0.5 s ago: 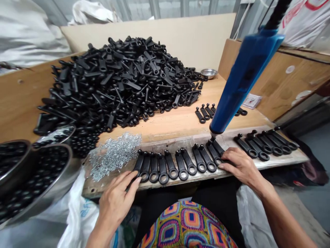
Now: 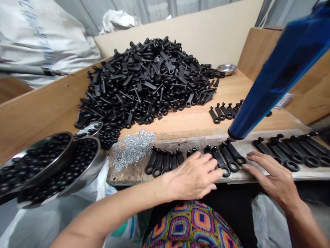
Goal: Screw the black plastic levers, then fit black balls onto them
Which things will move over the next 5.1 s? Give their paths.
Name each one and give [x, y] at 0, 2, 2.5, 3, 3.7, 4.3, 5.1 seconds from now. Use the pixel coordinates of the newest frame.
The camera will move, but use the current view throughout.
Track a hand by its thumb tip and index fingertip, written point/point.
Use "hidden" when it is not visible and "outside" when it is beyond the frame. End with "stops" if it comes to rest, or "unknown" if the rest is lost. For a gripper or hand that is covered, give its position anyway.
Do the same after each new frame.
blue electric screwdriver: [278, 72] [278, 72] [278, 72] [295, 77] [309, 81] [320, 102] [321, 100]
right hand: [247, 166]/[246, 160] [154, 150]/[155, 151] [150, 150]/[149, 152] unknown

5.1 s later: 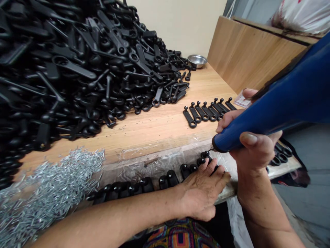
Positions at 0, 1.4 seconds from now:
blue electric screwdriver: [284, 105] [276, 135]
right hand: [240, 134]/[248, 95] [251, 153]/[257, 137]

